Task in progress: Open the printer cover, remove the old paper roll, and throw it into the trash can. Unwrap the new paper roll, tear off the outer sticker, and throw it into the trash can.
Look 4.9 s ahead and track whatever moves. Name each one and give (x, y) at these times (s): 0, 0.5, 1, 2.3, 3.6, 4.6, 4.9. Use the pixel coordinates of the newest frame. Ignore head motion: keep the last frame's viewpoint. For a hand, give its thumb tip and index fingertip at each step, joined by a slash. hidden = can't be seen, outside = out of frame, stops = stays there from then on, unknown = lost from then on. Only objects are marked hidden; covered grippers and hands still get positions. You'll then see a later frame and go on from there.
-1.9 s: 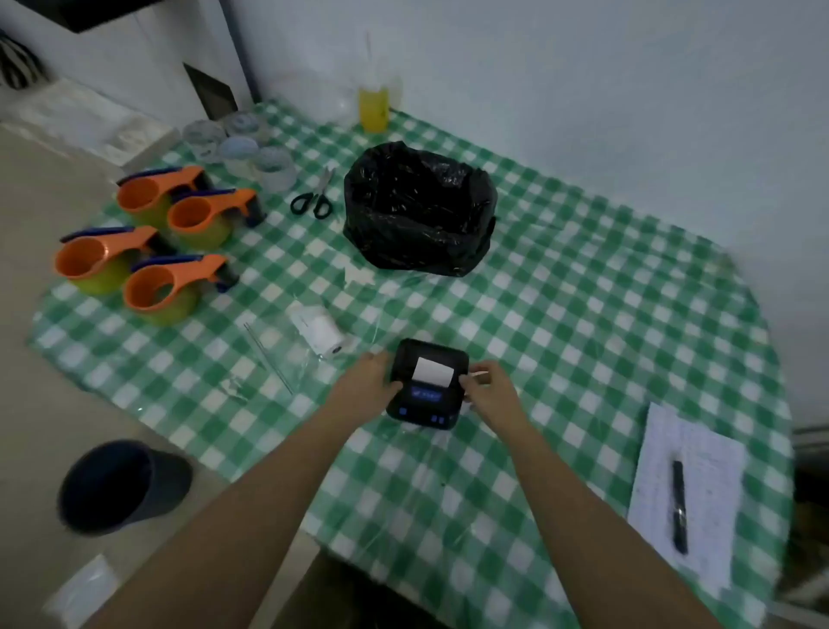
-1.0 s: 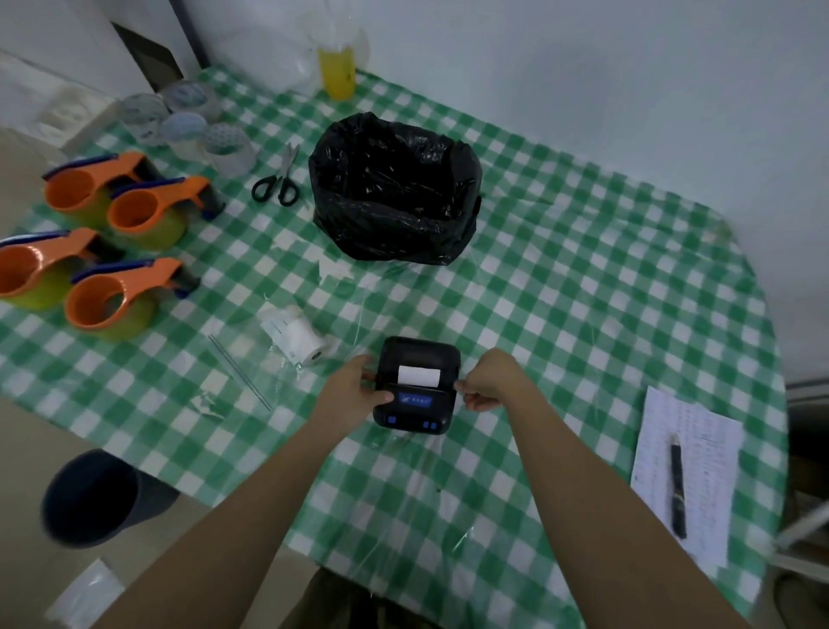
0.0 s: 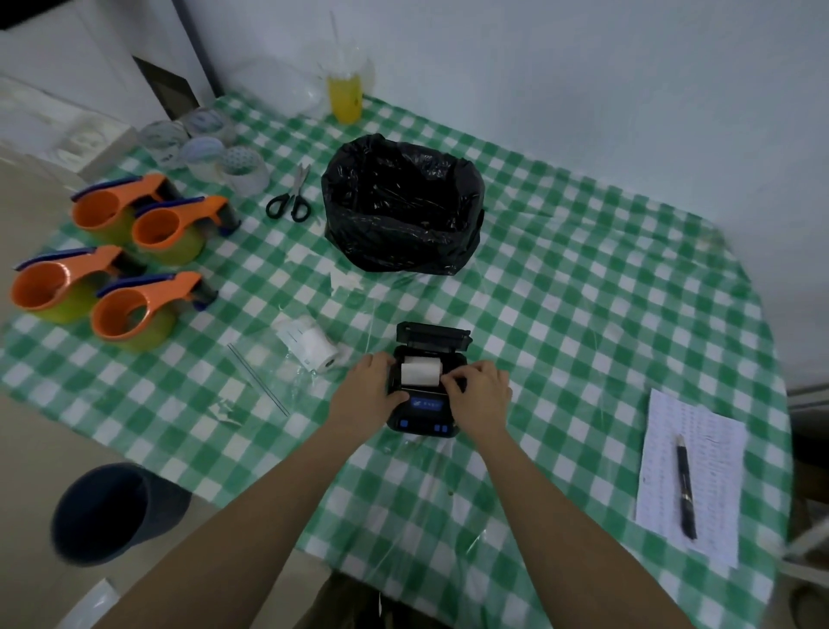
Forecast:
old white paper roll: (421, 372) (429, 367) (424, 242) (381, 200) stops
new white paper roll: (312, 345) (312, 345) (312, 345) hidden hidden (356, 379) (354, 368)
clear plastic zip bag: (282, 362) (282, 362) (282, 362) (301, 328) (354, 383) (353, 365) (352, 363)
left hand: (405, 393)/(391, 363) (407, 383)/(397, 344) (389, 302)/(382, 277) (298, 317)/(292, 328) (338, 362)/(341, 373) (324, 350)/(314, 363) (306, 359)/(293, 369)
right hand: (443, 374)/(449, 374) (437, 373)/(444, 381) (432, 242)/(446, 216) (292, 348)/(299, 333) (348, 371)/(340, 374) (356, 374)/(361, 354) (380, 362)/(381, 337)

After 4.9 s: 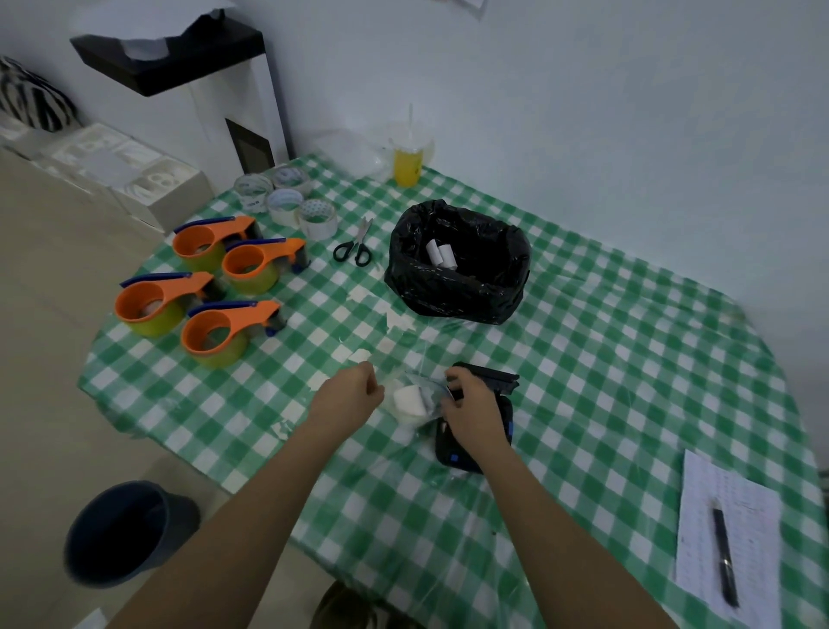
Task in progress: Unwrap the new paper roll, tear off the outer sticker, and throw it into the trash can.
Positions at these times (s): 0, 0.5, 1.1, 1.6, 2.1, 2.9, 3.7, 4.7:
new white paper roll: (411, 401) (408, 404) (412, 398) (413, 394) (405, 396) (412, 366) (512, 271) (509, 298)
clear plastic zip bag: (412, 396) (405, 400) (405, 400) (407, 396) (400, 398) (406, 361) (453, 234) (462, 248)
red-bordered white sticker: hidden hidden hidden hidden hidden hidden (511, 260) (505, 301)
left hand: (379, 386)/(369, 394) (395, 394)/(385, 399) (405, 401)/(397, 396) (393, 397)/(390, 394) (379, 389)/(382, 383) (397, 341)/(403, 349) (471, 230)/(432, 210) (507, 271)/(510, 285)
right hand: (442, 396)/(443, 374) (421, 434)/(418, 415) (405, 404)/(410, 382) (408, 401)/(413, 373) (407, 400)/(412, 378) (418, 374)/(418, 355) (514, 278)/(527, 277) (508, 314)/(520, 282)

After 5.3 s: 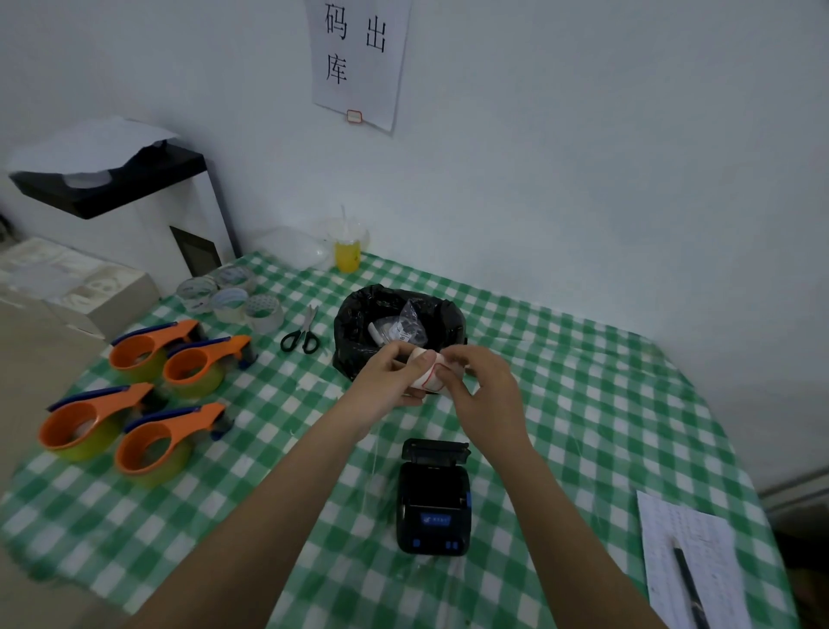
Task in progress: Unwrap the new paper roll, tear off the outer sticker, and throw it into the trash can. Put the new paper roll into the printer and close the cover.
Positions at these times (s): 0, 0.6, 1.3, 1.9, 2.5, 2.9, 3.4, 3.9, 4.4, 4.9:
new white paper roll: (427, 371) (430, 374) (429, 372) (405, 363) (376, 363) (389, 348) (429, 366) (457, 456) (443, 485) (433, 484)
red-bordered white sticker: (434, 371) (431, 375) (431, 376) (425, 364) (413, 342) hidden hidden hidden hidden hidden
left hand: (432, 350)/(431, 356) (432, 346)/(431, 359) (429, 339)/(422, 361) (397, 335)/(394, 353) (366, 338)/(362, 355) (377, 322)/(377, 340) (424, 357)/(427, 338) (464, 470)/(456, 440) (443, 505)/(439, 471) (407, 485)/(417, 479)
right hand: (440, 367)/(439, 356) (445, 366)/(441, 361) (450, 363)/(445, 368) (445, 353)/(439, 353) (411, 324)/(417, 329) (408, 317)/(398, 322) (436, 370)/(439, 354) (466, 467)/(466, 445) (456, 495)/(453, 493) (447, 498)/(447, 512)

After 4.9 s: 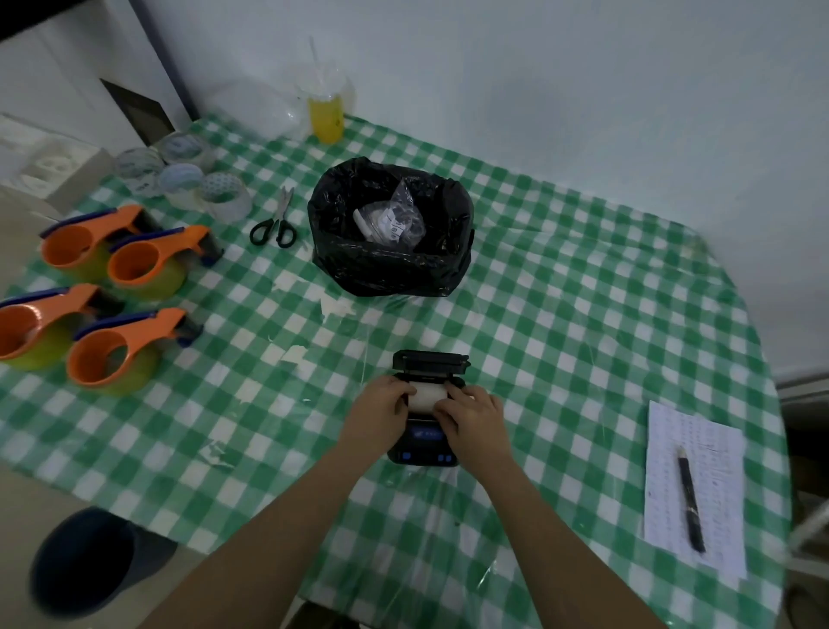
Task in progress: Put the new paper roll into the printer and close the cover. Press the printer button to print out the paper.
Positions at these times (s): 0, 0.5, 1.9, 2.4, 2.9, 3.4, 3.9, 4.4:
new white paper roll: (426, 397) (427, 397) (427, 417) stops
left hand: (397, 400)/(409, 392) (411, 356)/(420, 352) (410, 436)/(412, 400) (411, 436)/(416, 388) (410, 440)/(414, 392) (407, 457)/(393, 415) (404, 459)/(399, 416) (405, 457)/(399, 420)
right hand: (441, 414)/(441, 426) (440, 414)/(445, 416) (442, 416)/(444, 416) (456, 446)/(446, 413) (458, 434)/(445, 402) (459, 438)/(464, 427) stops

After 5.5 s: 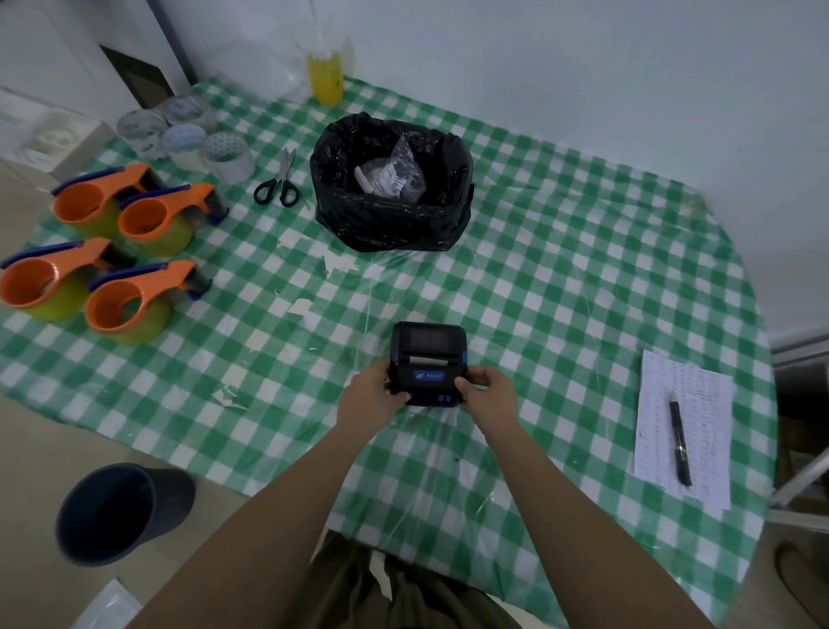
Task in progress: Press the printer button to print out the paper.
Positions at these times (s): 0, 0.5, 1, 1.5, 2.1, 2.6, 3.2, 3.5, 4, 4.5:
left hand: (408, 397)/(401, 369) (407, 396)/(402, 369) (407, 397)/(401, 368) (407, 396)/(401, 370) (403, 387)/(401, 366) (399, 382)/(394, 365) stops
right hand: (458, 378)/(462, 374) (459, 378)/(463, 374) (460, 377)/(465, 372) (461, 378)/(466, 373) (454, 403)/(459, 371) stops

